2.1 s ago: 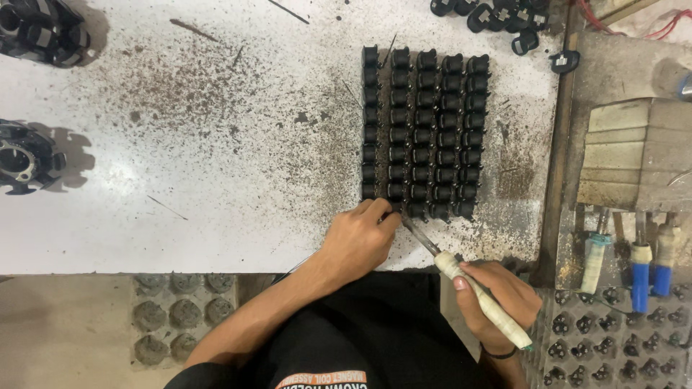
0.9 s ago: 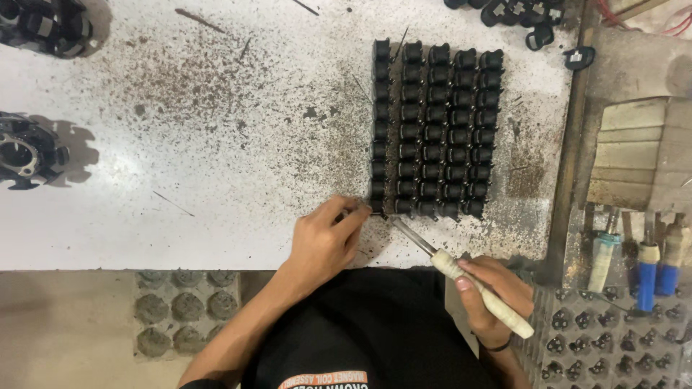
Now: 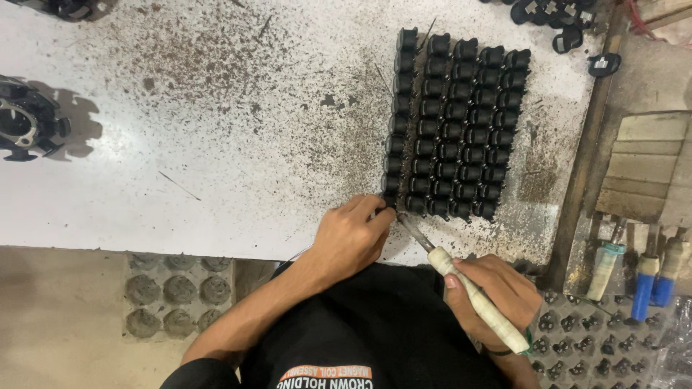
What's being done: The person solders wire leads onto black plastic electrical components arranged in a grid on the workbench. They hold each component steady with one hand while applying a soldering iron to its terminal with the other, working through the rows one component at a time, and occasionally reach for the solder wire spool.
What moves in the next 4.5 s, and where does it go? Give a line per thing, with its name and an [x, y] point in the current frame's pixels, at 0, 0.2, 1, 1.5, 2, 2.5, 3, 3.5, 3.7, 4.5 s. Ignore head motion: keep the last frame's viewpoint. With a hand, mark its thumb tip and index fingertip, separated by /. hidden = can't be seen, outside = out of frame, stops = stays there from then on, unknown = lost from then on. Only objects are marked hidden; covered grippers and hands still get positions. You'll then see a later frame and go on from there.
soldering iron with white taped handle: [460, 281] [457, 280] [472, 260] [466, 263] [480, 244] [476, 238] [471, 237] [489, 219] [484, 214] [475, 212]
thin piece of solder wire: [394, 215] [395, 213] [397, 198] [402, 195] [400, 170] [403, 177] [405, 173] [424, 162] [408, 148] [406, 155]
left hand: [383, 227]/[390, 215] [386, 223]/[392, 213] [385, 207]/[390, 198] [391, 212]/[393, 201] [377, 191]/[389, 175] [389, 190]/[393, 182] [394, 189]/[394, 182] [383, 179]/[400, 169] [384, 153]/[402, 140] [393, 164]/[391, 163]
right hand: [447, 272]/[456, 264] [442, 272]/[451, 265] [469, 252]/[475, 240] [452, 252]/[462, 244] [484, 236]/[487, 226] [472, 227]/[477, 219] [462, 226]/[469, 216] [491, 210]/[490, 199] [486, 209]/[490, 198] [466, 199]/[474, 189]

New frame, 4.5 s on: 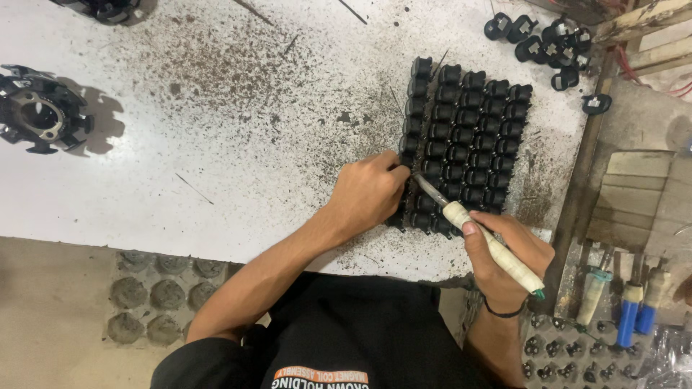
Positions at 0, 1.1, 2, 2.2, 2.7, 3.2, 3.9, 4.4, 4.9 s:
soldering iron with white taped handle: [476, 232] [486, 210] [486, 205] [484, 203] [494, 197] [491, 191] [492, 182] stops
thin piece of solder wire: [411, 174] [422, 138] [420, 152] [419, 151] [419, 143] [419, 135] [424, 134] [426, 131] [415, 116]
left hand: [398, 181]/[396, 181] [391, 141]/[415, 125] [400, 162]/[406, 157] [399, 159]/[407, 154] [412, 131]/[428, 128] [396, 141]/[404, 135] [406, 144]/[409, 139] [407, 140]/[415, 133] [397, 120]/[407, 113]
right hand: [468, 219]/[475, 210] [496, 210]/[494, 197] [487, 198]/[488, 186] [484, 196]/[487, 184] [504, 196]/[502, 183] [497, 187]/[497, 175] [495, 177]/[494, 164] [501, 176]/[499, 164] [504, 176]/[502, 165]

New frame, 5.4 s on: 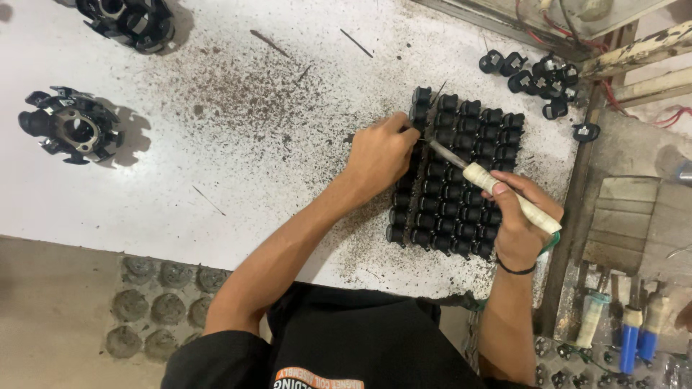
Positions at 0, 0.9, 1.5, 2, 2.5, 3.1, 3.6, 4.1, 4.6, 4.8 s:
soldering iron with white taped handle: [493, 186] [493, 175] [491, 172] [562, 273] [583, 345] [617, 305] stops
soldering iron with teal collar: [595, 308] [595, 308] [595, 308] [595, 308] [595, 308] [583, 309] [516, 317] [516, 275] [498, 185] [500, 176]
thin piece of solder wire: [422, 139] [424, 136] [416, 131] [435, 203] [456, 287] [461, 309] [491, 328] [492, 293] [416, 115] [413, 124]
left hand: [402, 145]/[409, 139] [415, 142]/[418, 137] [406, 134]/[408, 130] [399, 122]/[399, 122] [452, 284]/[457, 284] [454, 305]/[458, 303] [487, 322]/[493, 319] [490, 282]/[495, 281] [393, 115]/[417, 102] [389, 132]/[406, 120]
right hand: [500, 183]/[498, 173] [496, 170]/[493, 158] [491, 164]/[490, 154] [570, 277]/[566, 266] [591, 373]/[577, 349] [553, 308]/[568, 313] [495, 317]/[505, 313] [480, 285]/[514, 259] [481, 186]/[489, 167] [485, 178]/[494, 160]

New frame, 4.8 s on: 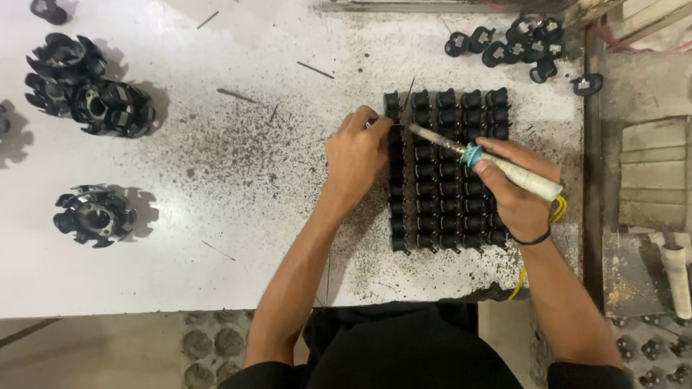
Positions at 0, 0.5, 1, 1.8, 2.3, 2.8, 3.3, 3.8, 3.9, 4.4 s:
soldering iron with teal collar: [483, 161] [475, 152] [471, 135] [480, 126] [473, 124] [472, 113] [563, 184] [655, 325] [660, 307] [639, 260]
thin piece of solder wire: [397, 125] [402, 127] [407, 123] [397, 96] [404, 103] [406, 100] hidden hidden hidden [482, 292]
left hand: [375, 139]/[388, 123] [385, 140]/[394, 127] [392, 133]/[398, 126] [382, 100]/[390, 92] [388, 113]/[395, 107] [392, 98]/[407, 91] [366, 93]/[365, 91] [398, 136]/[405, 135] [449, 214]/[463, 216] [473, 293]/[480, 289]
right hand: [479, 161]/[484, 142] [475, 153]/[478, 133] [471, 137]/[468, 117] [479, 130]/[478, 108] [473, 127]/[471, 108] [472, 110]/[469, 96] [562, 184]/[567, 166] [665, 335]/[652, 309] [672, 321]/[652, 295] [621, 280]/[643, 271]

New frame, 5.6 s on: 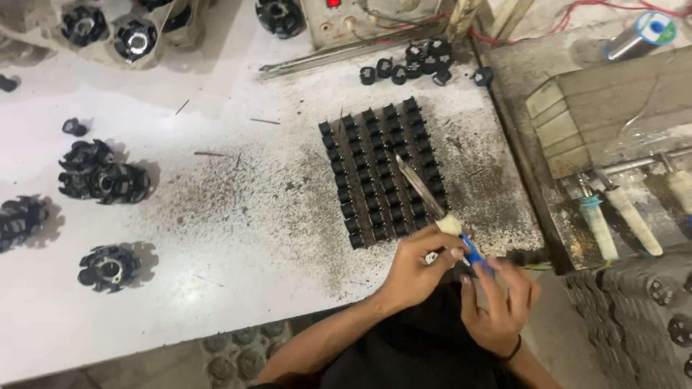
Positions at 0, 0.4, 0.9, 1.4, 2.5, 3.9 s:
soldering iron with blue handle: [454, 231] [453, 244] [450, 288] [444, 282] [446, 280] [451, 265]
thin piece of solder wire: [464, 259] [450, 276] [359, 246] [363, 249] [362, 253] [349, 236]
left hand: [457, 253]/[465, 248] [437, 277]/[446, 271] [347, 257]/[354, 242] [358, 258]/[359, 249] [356, 261]/[359, 252] [339, 246]/[339, 237]
right hand: [469, 284]/[478, 274] [485, 271]/[452, 226] [441, 290]/[438, 274] [435, 282]/[432, 268] [440, 282]/[437, 267] [447, 266]/[441, 255]

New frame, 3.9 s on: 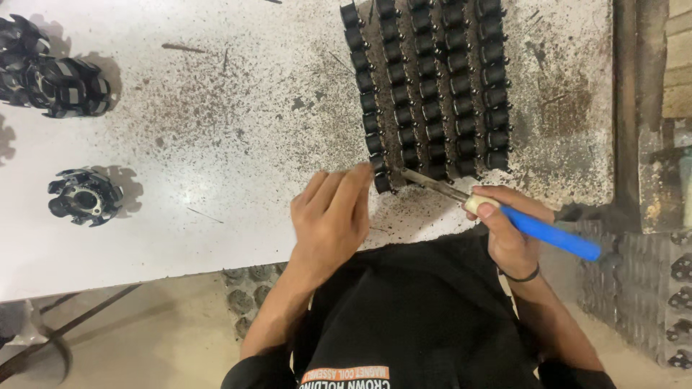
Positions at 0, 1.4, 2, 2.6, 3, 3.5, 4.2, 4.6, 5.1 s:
soldering iron with blue handle: [497, 211] [495, 205] [495, 203] [500, 191] [491, 188] [495, 183] [496, 181] [496, 181] [498, 165]
thin piece of solder wire: [376, 169] [386, 161] [385, 159] [371, 155] [383, 142] [386, 139] [385, 138] [386, 137] [371, 111]
left hand: [362, 179]/[364, 169] [372, 174]/[381, 165] [377, 167]/[380, 161] [357, 168]/[355, 158] [367, 158]/[379, 142] [369, 154]/[378, 141] [370, 155]/[380, 143] [373, 151]/[380, 142] [352, 131]/[353, 118]
right hand: [486, 206]/[479, 191] [481, 201]/[476, 184] [480, 199]/[474, 182] [491, 185]/[484, 169] [477, 184]/[474, 167] [480, 176]/[474, 163] [483, 175]/[477, 160] [481, 175]/[476, 159] [487, 159]/[480, 145]

